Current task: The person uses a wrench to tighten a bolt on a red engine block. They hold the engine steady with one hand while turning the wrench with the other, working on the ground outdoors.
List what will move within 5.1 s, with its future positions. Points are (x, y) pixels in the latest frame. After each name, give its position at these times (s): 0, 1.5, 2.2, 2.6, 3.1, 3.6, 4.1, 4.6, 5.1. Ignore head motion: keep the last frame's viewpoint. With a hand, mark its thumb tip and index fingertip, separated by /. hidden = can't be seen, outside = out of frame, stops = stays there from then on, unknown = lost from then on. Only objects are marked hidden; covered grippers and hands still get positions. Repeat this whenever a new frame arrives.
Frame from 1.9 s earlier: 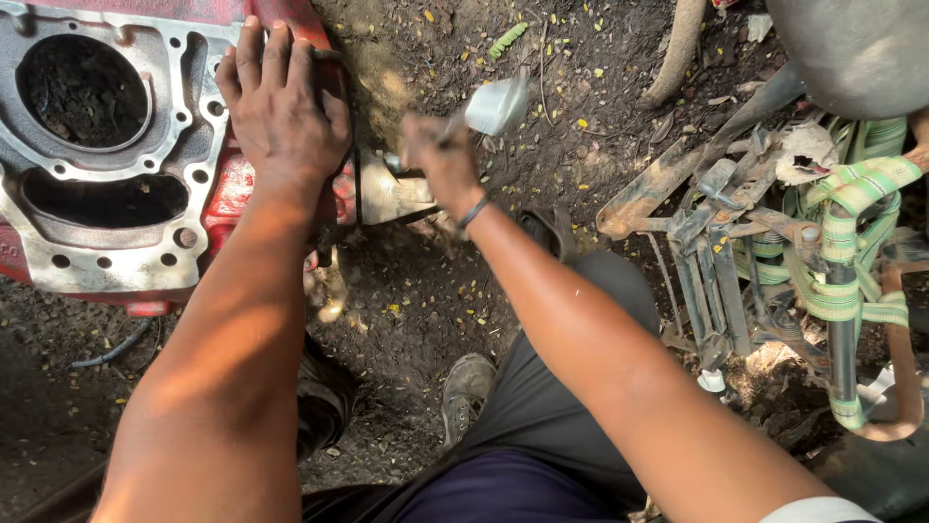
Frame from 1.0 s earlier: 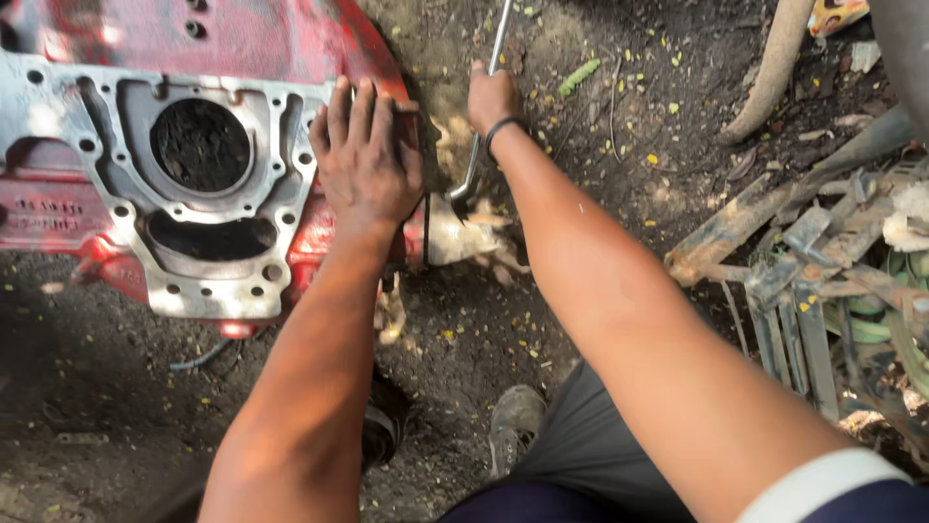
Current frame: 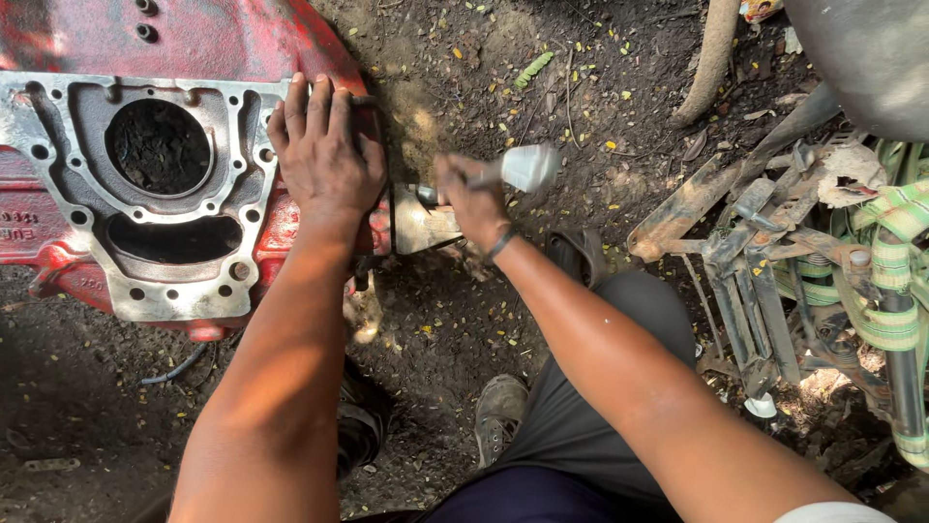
silver offset ring wrench: (482, 177) (452, 80) (478, 188) (469, 218) (469, 218) (445, 81) (476, 86) (475, 217) (465, 202)
right hand: (436, 166)/(437, 183) (428, 61)/(436, 80) (444, 166)/(448, 197) (435, 201)/(454, 223) (443, 167)/(443, 198) (428, 47)/(428, 68) (453, 76)/(462, 120) (434, 198)/(443, 212) (441, 166)/(448, 191)

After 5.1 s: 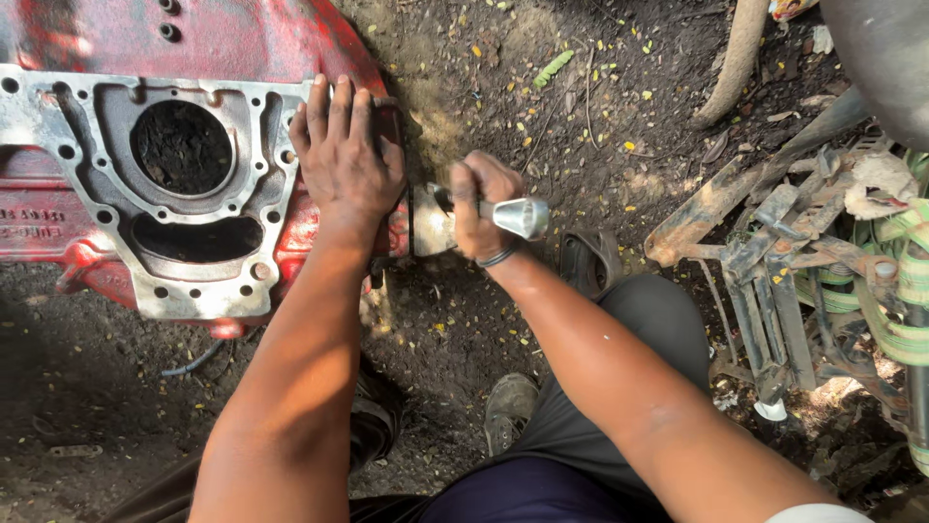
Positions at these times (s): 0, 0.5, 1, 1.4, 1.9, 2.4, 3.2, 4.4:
silver offset ring wrench: (480, 208) (455, 58) (485, 73) (498, 180) (489, 216) (470, 245) (480, 226) (490, 93)
right hand: (457, 172)/(463, 196) outside/(455, 24) (457, 42)/(474, 79) (467, 164)/(465, 181) (458, 207)/(467, 223) (441, 245)/(462, 243) (464, 174)/(455, 201) (464, 85)/(471, 130)

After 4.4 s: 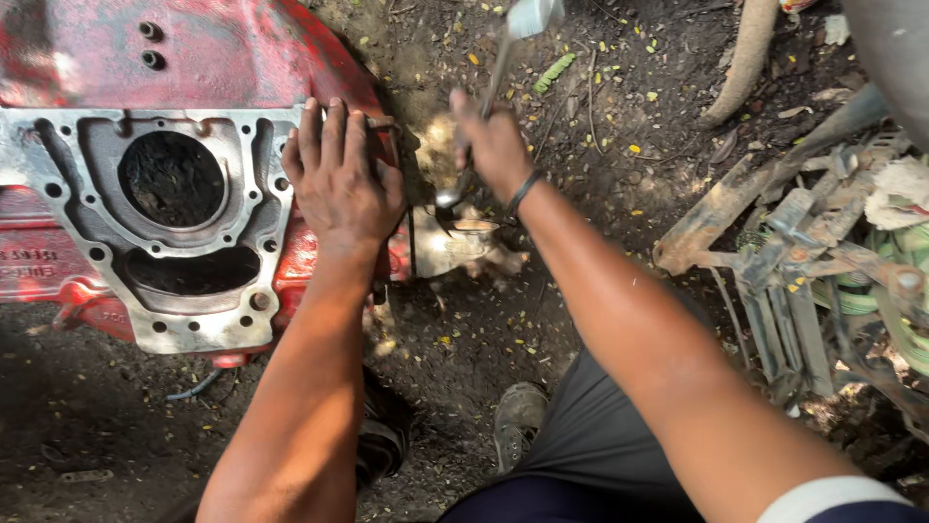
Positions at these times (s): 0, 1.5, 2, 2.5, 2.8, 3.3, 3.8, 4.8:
silver offset ring wrench: (486, 105) (492, 236) (461, 87) (445, 81) (488, 88) (506, 219) (486, 232) (490, 146)
right hand: (461, 98)/(469, 142) (486, 200)/(480, 216) outside/(464, 3) (423, 62)/(433, 89) (463, 70)/(473, 116) (470, 205)/(470, 230) (449, 232)/(466, 238) (459, 137)/(464, 178)

